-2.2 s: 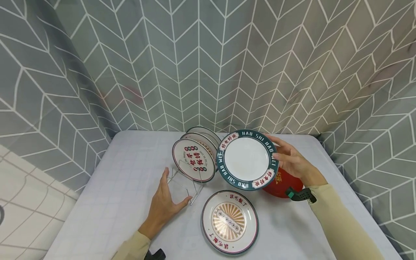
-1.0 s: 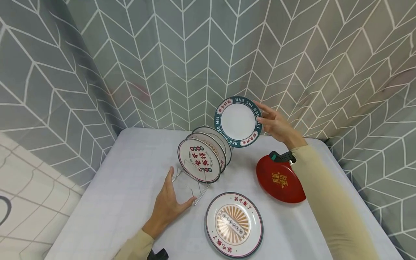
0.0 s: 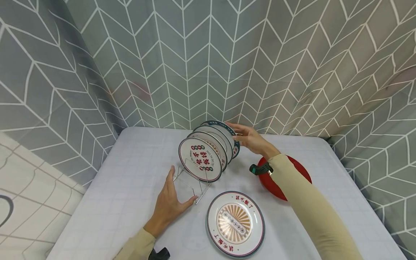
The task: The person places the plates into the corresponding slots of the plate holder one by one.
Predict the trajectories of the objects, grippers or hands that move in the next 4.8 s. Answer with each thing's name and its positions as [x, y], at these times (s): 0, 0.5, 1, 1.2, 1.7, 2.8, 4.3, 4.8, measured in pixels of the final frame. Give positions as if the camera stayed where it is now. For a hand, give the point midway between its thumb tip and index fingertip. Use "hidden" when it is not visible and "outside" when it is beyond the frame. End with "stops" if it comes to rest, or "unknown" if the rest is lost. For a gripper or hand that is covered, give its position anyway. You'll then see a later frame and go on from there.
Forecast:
white plate with orange sunburst: [235, 223] [235, 223] [235, 223] [235, 223] [235, 223] [235, 223] [241, 210] [243, 211]
right hand: [228, 130] [226, 130] [231, 127] [238, 123] [248, 156] [251, 206] [256, 192] [257, 192]

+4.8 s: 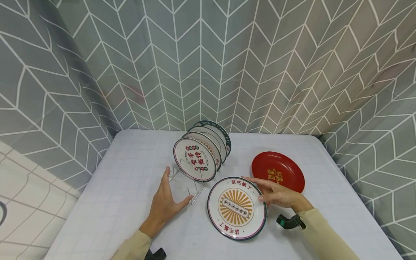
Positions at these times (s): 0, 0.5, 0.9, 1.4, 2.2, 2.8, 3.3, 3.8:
white plate with orange sunburst: [237, 208] [238, 209] [244, 182] [257, 143] [238, 113] [220, 128] [214, 135] [214, 135]
right hand: [251, 190] [251, 190] [264, 170] [282, 134] [256, 106] [232, 121] [224, 129] [225, 129]

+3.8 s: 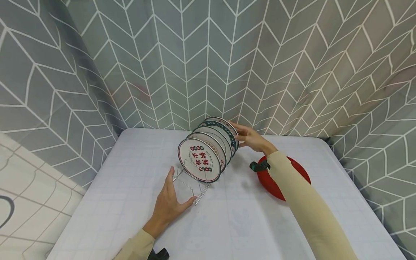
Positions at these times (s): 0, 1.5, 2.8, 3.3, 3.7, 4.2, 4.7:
red plate with gold characters: [283, 178] [283, 178] [264, 180] [257, 183] [257, 186] [262, 166] [270, 117]
right hand: [231, 129] [295, 158] [280, 165] [270, 166] [269, 168] [276, 152] [294, 105]

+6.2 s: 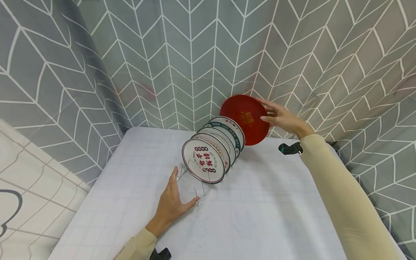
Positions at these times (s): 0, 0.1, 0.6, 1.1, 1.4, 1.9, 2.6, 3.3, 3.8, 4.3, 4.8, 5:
red plate with gold characters: [245, 120] [242, 121] [234, 125] [233, 134] [230, 133] stops
left hand: [186, 186] [186, 185] [186, 185] [185, 185] [186, 185] [186, 185] [185, 185] [186, 185] [185, 184] [182, 169] stops
right hand: [258, 107] [255, 108] [243, 113] [238, 122] [238, 122] [235, 122] [246, 108] [219, 183] [201, 186] [196, 181] stops

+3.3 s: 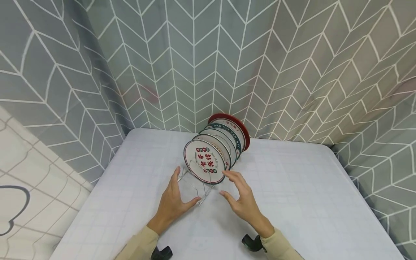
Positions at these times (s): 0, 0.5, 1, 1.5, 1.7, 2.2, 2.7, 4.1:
wire plate rack: [198, 185] [198, 185] [198, 185] [198, 184] [198, 184] [198, 184] [201, 188] [220, 193]
left hand: [188, 185] [187, 184] [184, 169] [186, 171] [185, 172] [186, 171] [193, 175] [212, 186]
right hand: [220, 183] [203, 186] [198, 181] [198, 179] [198, 180] [199, 180] [205, 183] [228, 190]

